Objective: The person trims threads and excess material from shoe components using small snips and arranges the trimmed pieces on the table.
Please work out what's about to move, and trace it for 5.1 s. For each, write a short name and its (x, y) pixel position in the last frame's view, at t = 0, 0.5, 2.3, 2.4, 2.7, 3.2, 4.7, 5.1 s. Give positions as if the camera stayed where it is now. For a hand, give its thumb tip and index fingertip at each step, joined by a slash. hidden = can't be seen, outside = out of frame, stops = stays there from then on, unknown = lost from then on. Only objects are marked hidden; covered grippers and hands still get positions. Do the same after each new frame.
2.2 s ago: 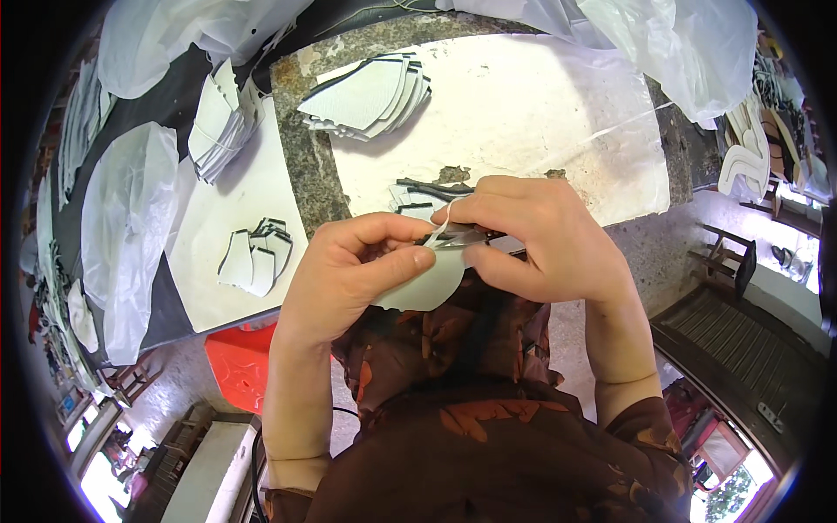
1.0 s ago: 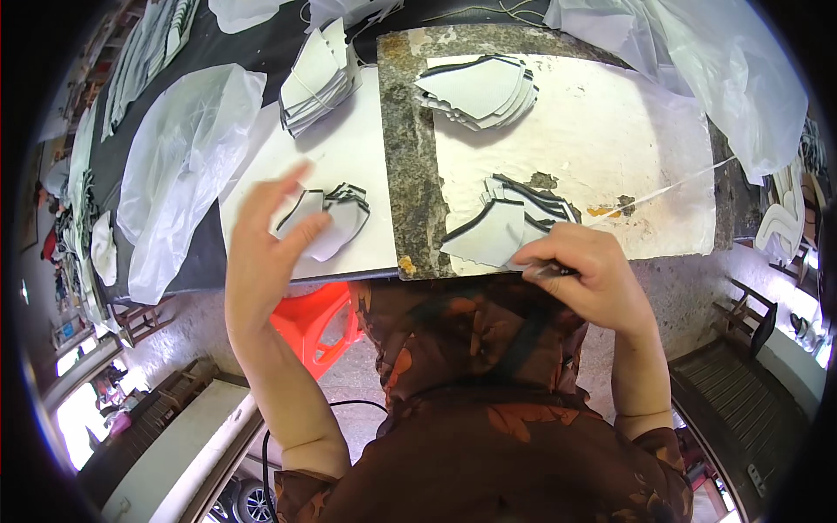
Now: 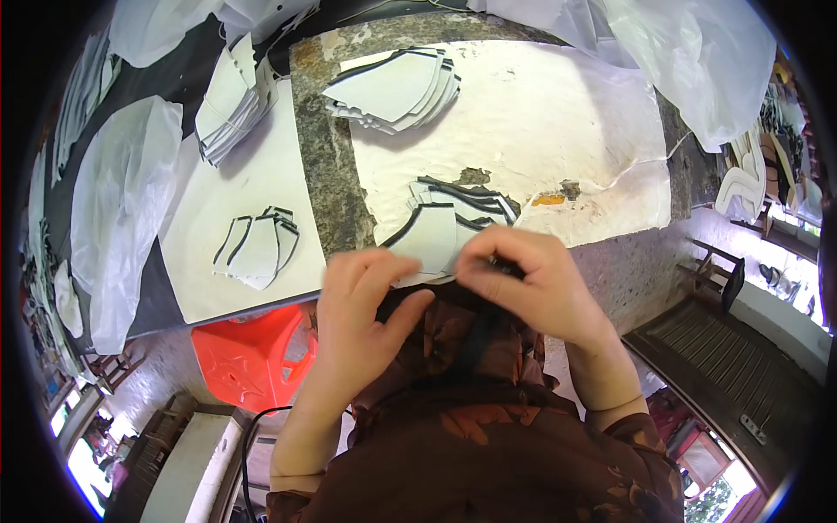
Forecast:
small metal thread snips: (504, 267) (529, 199) (433, 233) (434, 233) (432, 234) (452, 224) (475, 232) (488, 234)
thin white tape strip: (595, 187) (608, 147) (578, 165) (578, 166) (578, 165) (583, 165) (592, 165) (595, 165)
pale black-edged shoe piece: (426, 241) (448, 253) (408, 262) (408, 262) (406, 260) (420, 247) (441, 253) (436, 252)
small stack of black-edged shoe pieces: (471, 213) (448, 216) (424, 205) stops
left hand: (427, 302)/(424, 278) (410, 264)/(433, 238) (415, 282)/(426, 259) (414, 282)/(424, 258) (411, 277)/(420, 258) (415, 273)/(423, 251) (421, 266)/(427, 232) (413, 271)/(442, 238)
right hand: (465, 279)/(464, 264) (508, 207)/(509, 205) (429, 239)/(436, 225) (428, 239)/(436, 226) (426, 241)/(436, 226) (445, 230)/(454, 224) (469, 238)/(476, 234) (478, 235)/(485, 234)

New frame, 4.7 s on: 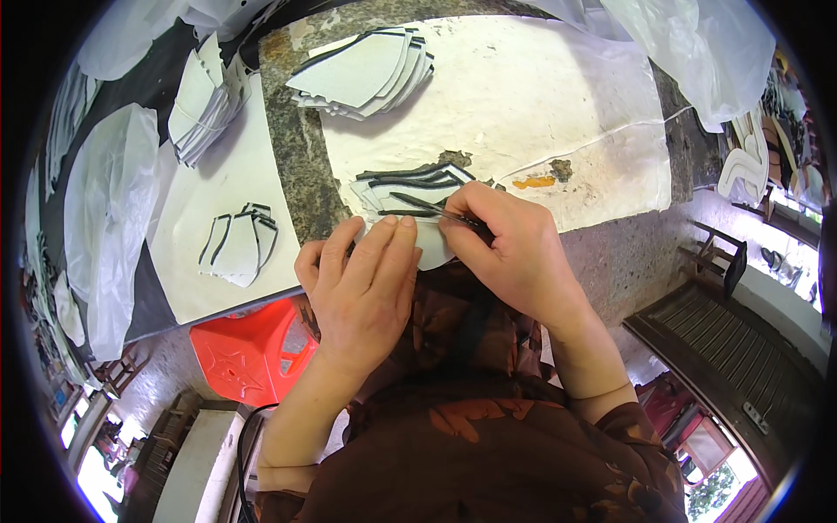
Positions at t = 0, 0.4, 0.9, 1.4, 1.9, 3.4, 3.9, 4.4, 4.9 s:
small metal thread snips: (460, 218) (474, 220) (483, 215) (482, 222) (493, 208) (509, 226) (506, 249) (497, 243) (491, 237)
thin white tape strip: (586, 144) (589, 144) (592, 143) (593, 145) (596, 142) (610, 157) (622, 158) (616, 156) (615, 153)
pale black-edged shoe piece: (424, 242) (418, 242) (414, 241) (414, 241) (416, 240) (447, 281) (429, 282) (446, 280) (456, 280)
left hand: (406, 256)/(409, 220) (398, 261)/(425, 226) (397, 262)/(426, 227) (397, 262)/(424, 227) (398, 261)/(434, 225) (445, 274)/(431, 265) (441, 263)/(439, 262) (457, 257)/(461, 234) (464, 253)/(465, 232)
right hand: (454, 225)/(461, 220) (463, 222)/(471, 220) (466, 216)/(474, 214) (466, 223)/(470, 215) (474, 213)/(484, 206) (473, 248)/(479, 239) (517, 245)/(489, 233) (498, 257)/(477, 225) (489, 250)/(477, 222)

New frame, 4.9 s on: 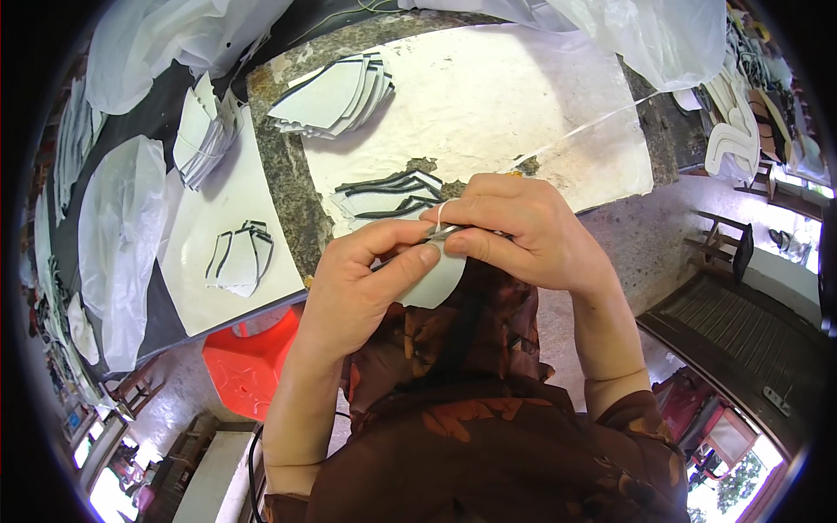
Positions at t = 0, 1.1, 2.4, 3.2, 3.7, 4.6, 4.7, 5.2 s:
small metal thread snips: (452, 231) (423, 317) (384, 225) (412, 219) (427, 218) (453, 216) (456, 215) (462, 216)
thin white tape strip: (566, 136) (530, 184) (529, 133) (532, 134) (542, 139) (554, 134) stops
pale black-edged shoe piece: (433, 278) (234, 264) stops
pale black-edged shoe piece: (408, 217) (408, 217) (382, 251) (379, 241) (390, 240) (404, 242) stops
left hand: (432, 250)/(434, 232) (350, 280)/(361, 245) (383, 272)/(386, 248) (386, 263)/(384, 243) (380, 259)/(372, 232) (382, 252)/(382, 224) (384, 250)/(383, 222) (379, 261)/(400, 226)
right hand: (452, 243)/(439, 219) (433, 317)/(399, 306) (385, 229)/(386, 221) (389, 218)/(397, 211) (412, 217)/(409, 206) (435, 217)/(440, 211) (438, 217)/(443, 211) (442, 216)/(448, 212)

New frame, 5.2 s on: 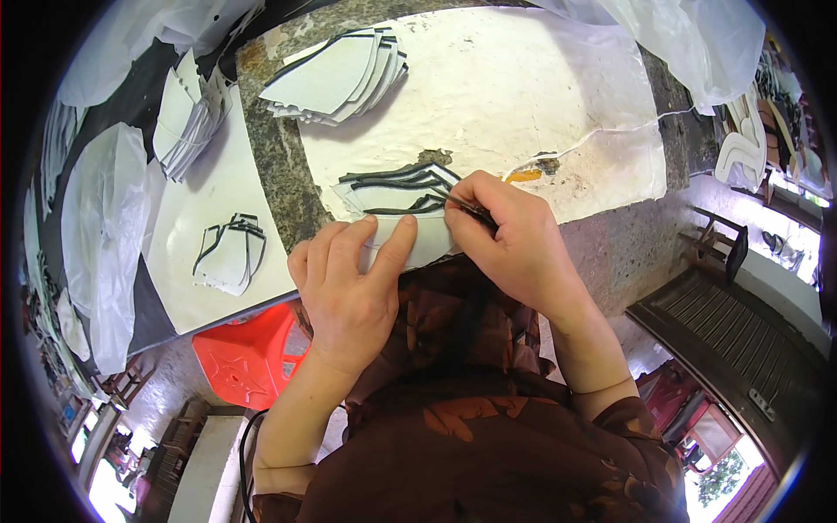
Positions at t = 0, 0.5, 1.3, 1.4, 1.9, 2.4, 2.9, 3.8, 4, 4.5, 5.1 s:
small metal thread snips: (477, 213) (479, 206) (473, 214) (474, 214) (485, 214) (503, 223) (505, 223) (467, 242) (458, 242) (449, 245) (455, 236)
thin white tape strip: (588, 135) (589, 134) (597, 140) (594, 139) (594, 142) (598, 140) (603, 156) (593, 146) (597, 149) (598, 153) (601, 144)
pale black-edged shoe piece: (413, 239) (408, 236) (415, 247) (416, 247) (422, 252) (429, 278) (419, 285) (391, 298) (407, 294) (412, 296) (417, 286)
left hand: (384, 257)/(409, 222) (387, 252)/(423, 221) (385, 247)/(398, 223) (385, 245)/(398, 224) (401, 251)/(403, 235) (420, 265)/(411, 261) (366, 236)/(381, 274) (406, 262)/(409, 252) (413, 259)/(418, 247) (419, 265)/(418, 251) (428, 257)/(416, 244)
right hand: (455, 213)/(461, 208) (461, 208)/(468, 205) (444, 231)/(449, 199) (440, 232)/(443, 202) (450, 235)/(454, 228) (461, 244)/(465, 240) (465, 252)/(469, 253) (491, 236)/(448, 221) (462, 248)/(443, 220) (447, 260)/(451, 231) (452, 254)/(455, 223)

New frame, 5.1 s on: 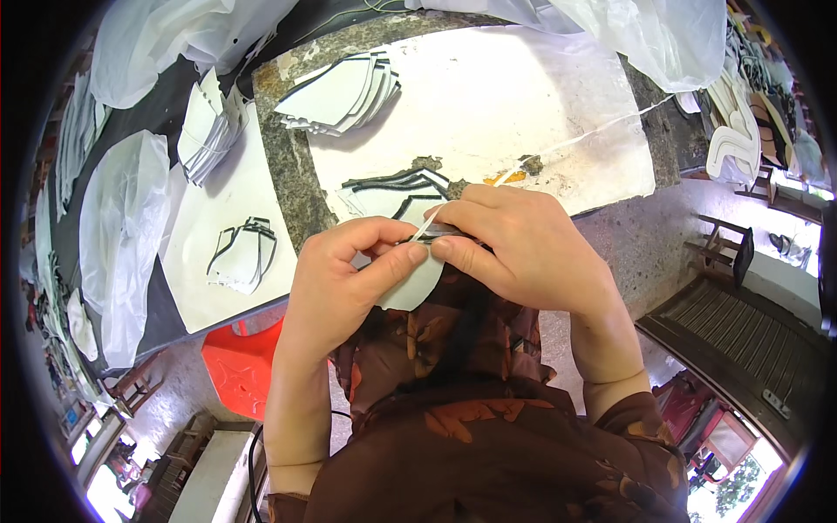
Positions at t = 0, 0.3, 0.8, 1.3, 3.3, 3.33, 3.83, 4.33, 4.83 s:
small metal thread snips: (445, 233) (450, 227) (445, 230) (447, 235) (481, 221) (484, 220) (489, 221) (478, 225) (510, 212)
thin white tape strip: (573, 140) (573, 137) (572, 136) (570, 138) (556, 146) (558, 146) (567, 145) (579, 140) (588, 146)
pale black-edged shoe piece: (411, 278) (413, 278) (424, 277) (426, 278) (400, 258) (401, 255) (400, 250) (394, 259) (414, 292)
left hand: (420, 251)/(411, 241) (418, 249)/(416, 241) (428, 245)/(428, 229) (428, 246)/(424, 232) (373, 266)/(365, 238) (374, 266)/(366, 240) (380, 267)/(370, 246) (354, 240)/(350, 228) (391, 263)/(394, 255)
right hand: (442, 248)/(446, 222) (446, 241)/(441, 215) (438, 247)/(435, 218) (440, 250)/(443, 229) (436, 254)/(443, 240) (437, 253)/(443, 239) (438, 248)/(441, 232) (431, 253)/(430, 237) (460, 239)/(443, 214)

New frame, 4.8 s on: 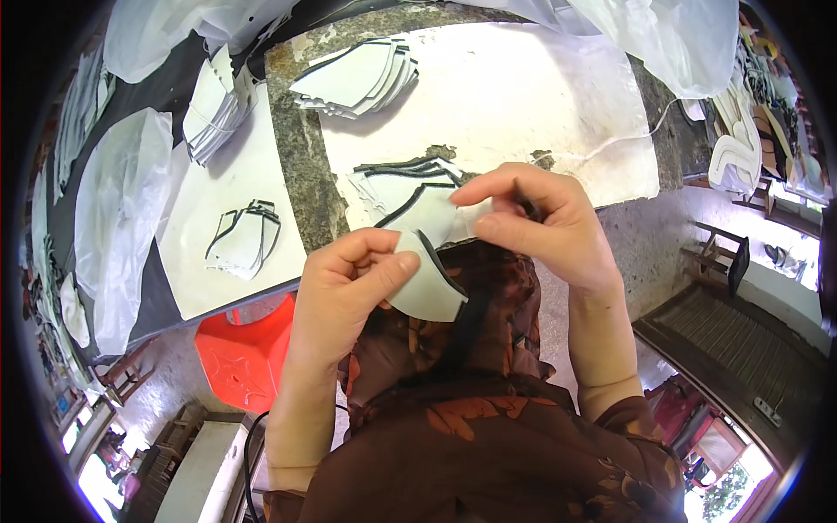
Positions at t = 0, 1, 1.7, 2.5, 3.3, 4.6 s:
small metal thread snips: (526, 204) (488, 232) (497, 229) (492, 226) (484, 221) (477, 209)
thin white tape strip: (604, 144) (583, 137) (581, 138) (583, 143) (580, 137) (581, 134)
left hand: (402, 250)/(405, 243) (414, 242)/(424, 252) (416, 241)/(424, 246) (421, 236)/(429, 241) (421, 240)/(425, 238) (424, 240)/(430, 231)
right hand: (474, 228)/(459, 202) (445, 245)/(443, 232) (442, 245)/(445, 233) (437, 241)/(437, 225) (441, 229)/(445, 223) (438, 216)/(439, 215)

